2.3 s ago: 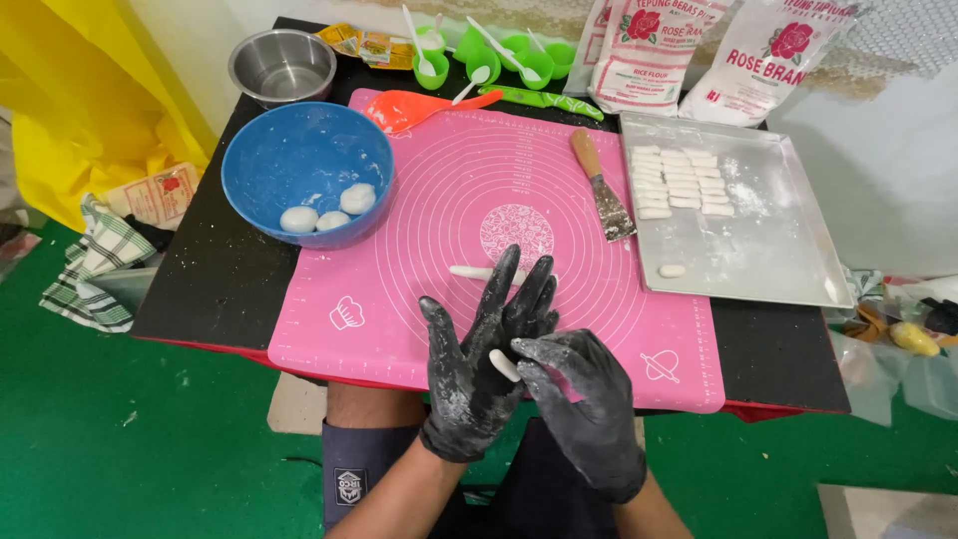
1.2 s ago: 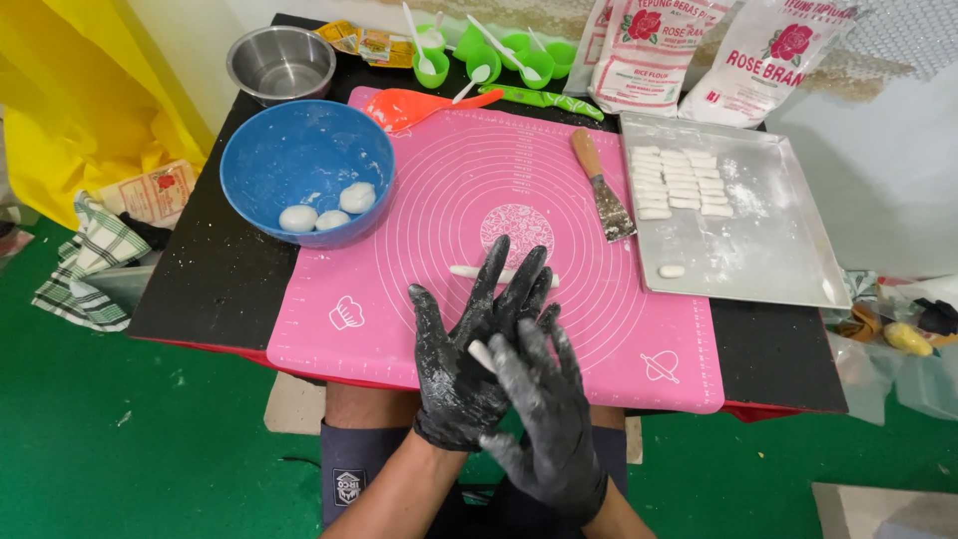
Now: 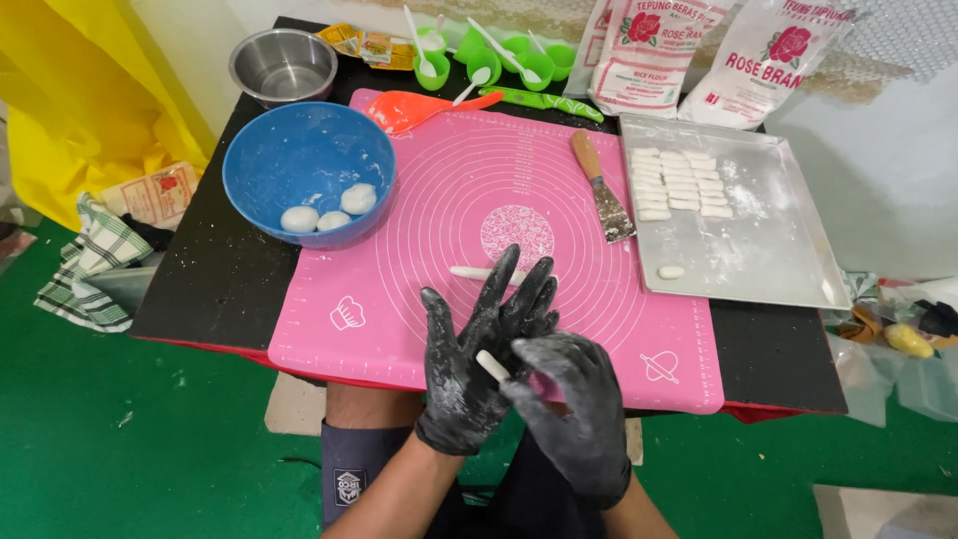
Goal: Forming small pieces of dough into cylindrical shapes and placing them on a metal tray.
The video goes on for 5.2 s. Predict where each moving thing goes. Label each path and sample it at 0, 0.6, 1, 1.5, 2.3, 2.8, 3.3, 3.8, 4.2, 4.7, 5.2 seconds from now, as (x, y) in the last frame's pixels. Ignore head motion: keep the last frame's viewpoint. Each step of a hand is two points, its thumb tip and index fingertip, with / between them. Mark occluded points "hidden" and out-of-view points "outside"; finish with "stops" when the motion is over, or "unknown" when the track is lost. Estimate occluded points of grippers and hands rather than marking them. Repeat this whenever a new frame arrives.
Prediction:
small white dough cylinder: (493, 365) (501, 363) (540, 355) (711, 197) hidden hidden hidden hidden hidden hidden (686, 209)
left hand: (427, 291)/(513, 252) (468, 308)/(512, 267) (446, 296)/(496, 259) (467, 286)/(496, 262) (494, 301)/(521, 284) (495, 303)/(522, 287) (497, 303)/(524, 288) (497, 305)/(527, 291) (497, 306)/(525, 291) (498, 306)/(525, 292) (492, 269)/(497, 243)
right hand: (501, 385)/(518, 352) (500, 382)/(509, 358) (540, 364)/(546, 342) (706, 194)/(711, 180) (690, 215)/(683, 201) (697, 215)/(687, 198) (695, 220)/(683, 201) (690, 213)/(687, 198) (698, 222)/(695, 198) (695, 211)/(700, 194) (562, 289)/(559, 260)

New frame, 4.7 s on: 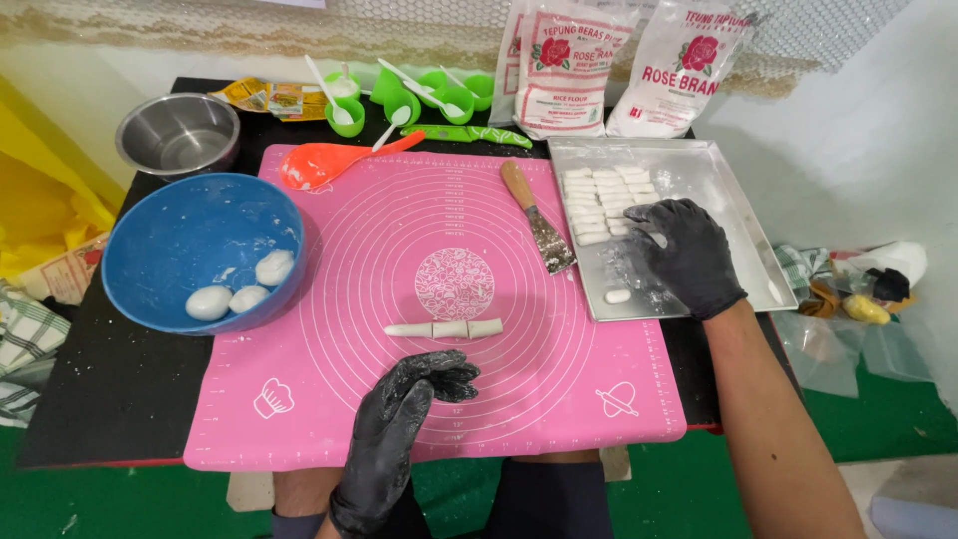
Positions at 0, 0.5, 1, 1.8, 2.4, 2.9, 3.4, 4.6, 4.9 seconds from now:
small white dough cylinder: (484, 326) (484, 326) (484, 326) (484, 326) (484, 326) (484, 326) (484, 326) (484, 352) (483, 359)
metal scraper with wooden handle: (534, 214) (534, 214) (531, 211) (511, 200) (523, 189) (489, 226) (486, 245) (482, 277) (480, 282)
left hand: (425, 384)/(457, 358) (418, 339)/(421, 309) (464, 357)/(442, 303) (455, 353)/(440, 305) (458, 356)/(440, 305) (480, 356)/(443, 279) (490, 344)/(457, 278) (488, 366)/(447, 291) (484, 371)/(447, 297)
right hand: (636, 231)/(637, 214) (503, 343)/(496, 311) (526, 220)/(528, 188) (516, 225)/(522, 155) (508, 203)/(526, 184) (480, 249)/(484, 217) (483, 270)/(475, 236) (482, 304)/(463, 271) (483, 309)/(468, 283)

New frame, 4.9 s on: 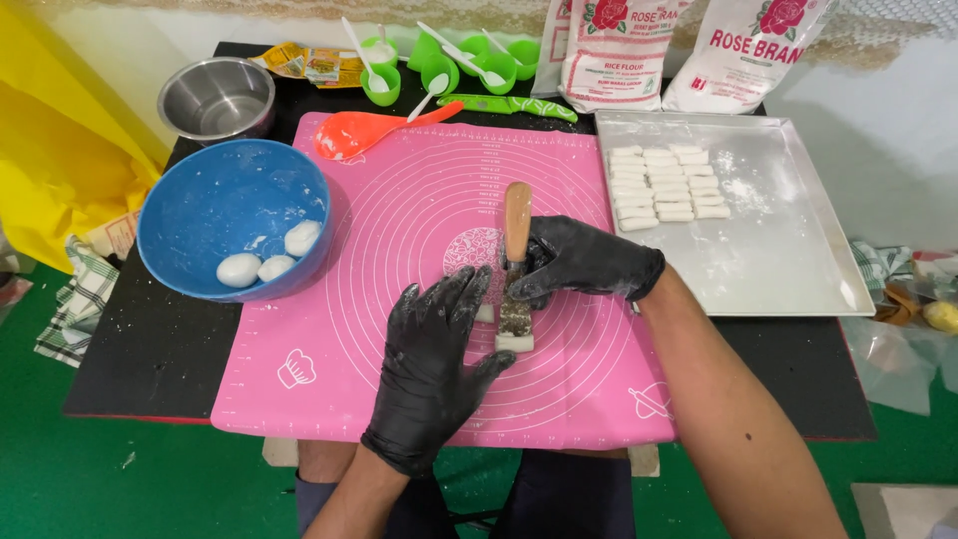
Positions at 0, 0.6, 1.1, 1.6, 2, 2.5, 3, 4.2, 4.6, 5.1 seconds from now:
small white dough cylinder: (515, 343) (526, 379) (510, 275) (481, 233) (458, 235) (456, 239) (458, 243) (628, 56) (659, 27) outside
metal scraper with wooden handle: (516, 262) (518, 298) (538, 192) (543, 194) (522, 239) (529, 243) (533, 239) (548, 185) (559, 189) (559, 189)
left hand: (515, 356)/(480, 276) (532, 388)/(503, 297) (505, 284)/(488, 233) (468, 251)/(459, 212) (471, 247)/(453, 220) (469, 245)/(455, 224) (467, 248)/(457, 230) (626, 48)/outside (653, 7)/outside outside
right hand: (517, 291)/(503, 262) (525, 326)/(505, 308) (525, 220)/(521, 192) (516, 216)/(532, 194) (503, 247)/(511, 246) (504, 245)/(510, 245) (517, 236)/(530, 229) (552, 198)/(559, 186) (633, 101)/(634, 83) outside

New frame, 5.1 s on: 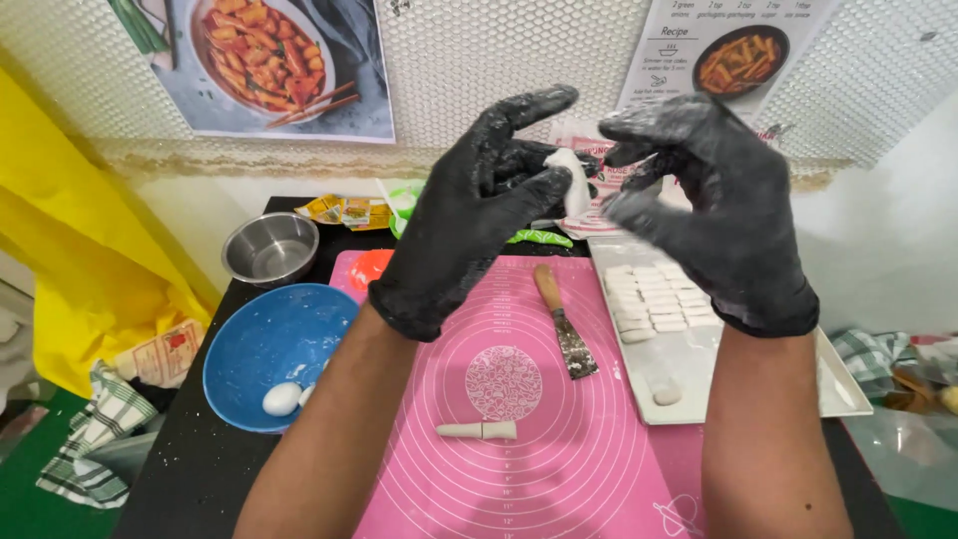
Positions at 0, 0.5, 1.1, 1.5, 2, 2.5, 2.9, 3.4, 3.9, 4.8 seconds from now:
small white dough cylinder: (572, 183) (585, 213) (580, 199) (582, 200) (573, 176) (596, 181) (592, 165) (593, 171) (605, 168) (529, 422)
left hand: (563, 178)/(567, 100) (569, 194)/(584, 125) (562, 181)/(578, 117) (569, 180)/(583, 123) (562, 165)/(562, 145) (579, 186)/(576, 147) (578, 179)/(561, 121) (580, 182)/(576, 128) (594, 181)/(574, 112) (492, 431)/(512, 362)
right hand: (603, 210)/(618, 122) (566, 252)/(592, 175) (581, 253)/(596, 163) (579, 246)/(605, 153) (563, 208)/(603, 140) (595, 206)/(616, 148) (594, 190)/(618, 136) (597, 188)/(619, 140) (604, 179)/(634, 139) (522, 438)/(533, 398)

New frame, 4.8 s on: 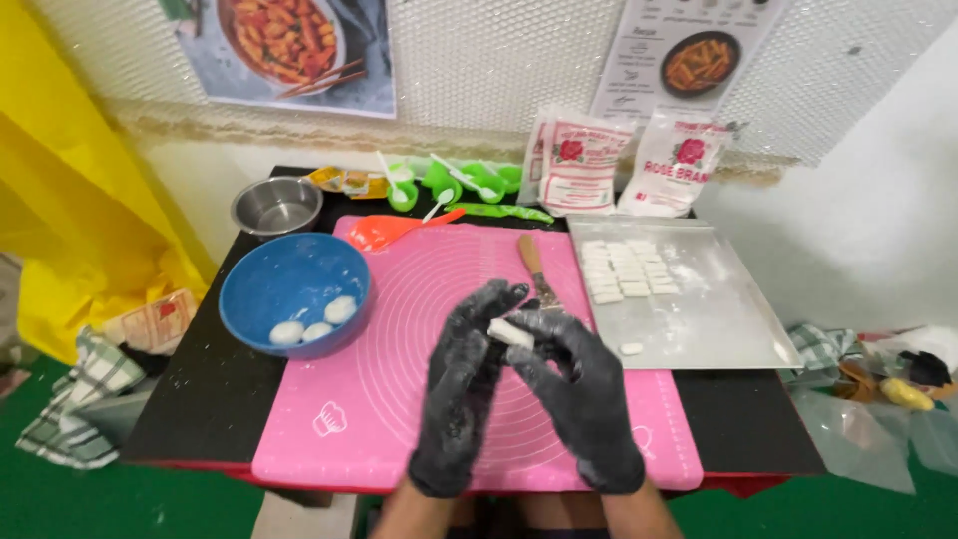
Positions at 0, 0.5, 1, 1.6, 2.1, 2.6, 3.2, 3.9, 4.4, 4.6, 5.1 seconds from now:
small white dough cylinder: (510, 334) (475, 400) (517, 419) hidden hidden (522, 430) hidden hidden hidden (515, 433) (519, 423)
left hand: (479, 332)/(498, 283) (448, 345)/(506, 319) (476, 381)/(537, 352) (467, 368)/(528, 332) (466, 365)/(522, 329) (472, 369)/(535, 342) (471, 361)/(530, 348) (466, 360)/(527, 342) (467, 363)/(529, 344) stops
right hand: (504, 351)/(515, 319) (534, 373)/(532, 349) (527, 355)/(536, 295) (479, 400)/(472, 306) (498, 376)/(491, 294) (556, 350)/(539, 299) (455, 391)/(457, 322) (465, 388)/(456, 322) (461, 387)/(464, 322) (508, 343)/(510, 299) (483, 358)/(488, 305)

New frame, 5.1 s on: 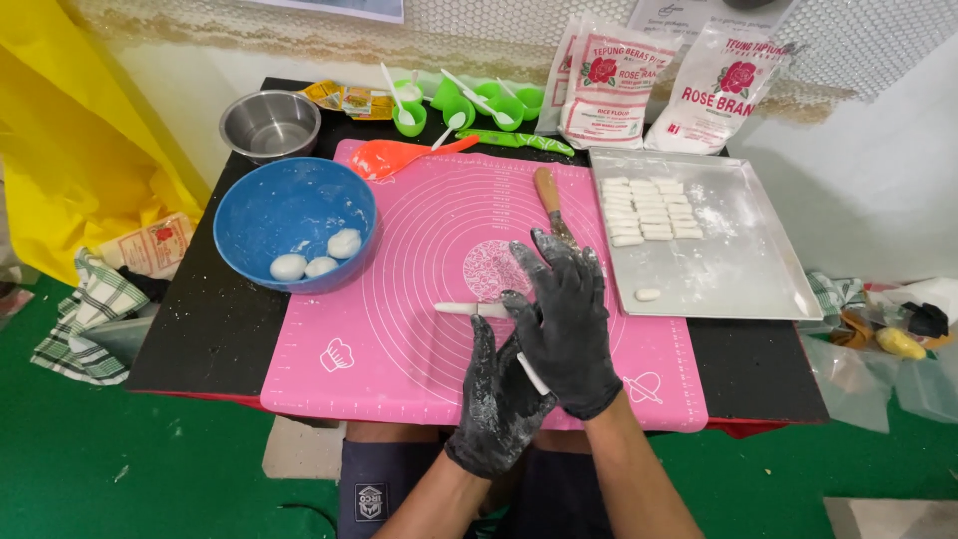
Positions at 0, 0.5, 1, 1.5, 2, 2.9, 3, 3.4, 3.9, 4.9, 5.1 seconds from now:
small white dough cylinder: (531, 373) (516, 374) (521, 390) (521, 393) (513, 388) (512, 388) (507, 384) (485, 380) (510, 397) (511, 393) hidden
left hand: (481, 316)/(547, 296) (470, 314)/(539, 291) (483, 319)/(552, 310) (485, 322)/(559, 315) (473, 320)/(541, 301) (469, 319)/(544, 298) (454, 320)/(525, 284) (426, 322)/(500, 269) (459, 320)/(541, 285) (451, 320)/(525, 297) (456, 322)/(529, 298)
right hand: (498, 306)/(505, 250) (542, 292)/(537, 256) (527, 418)/(527, 356) (522, 422)/(523, 359) (519, 411)/(509, 363) (513, 415)/(513, 361) (514, 389)/(522, 352) (495, 401)/(492, 374) (514, 356)/(522, 309) (519, 304)/(542, 251) (476, 338)/(502, 268)

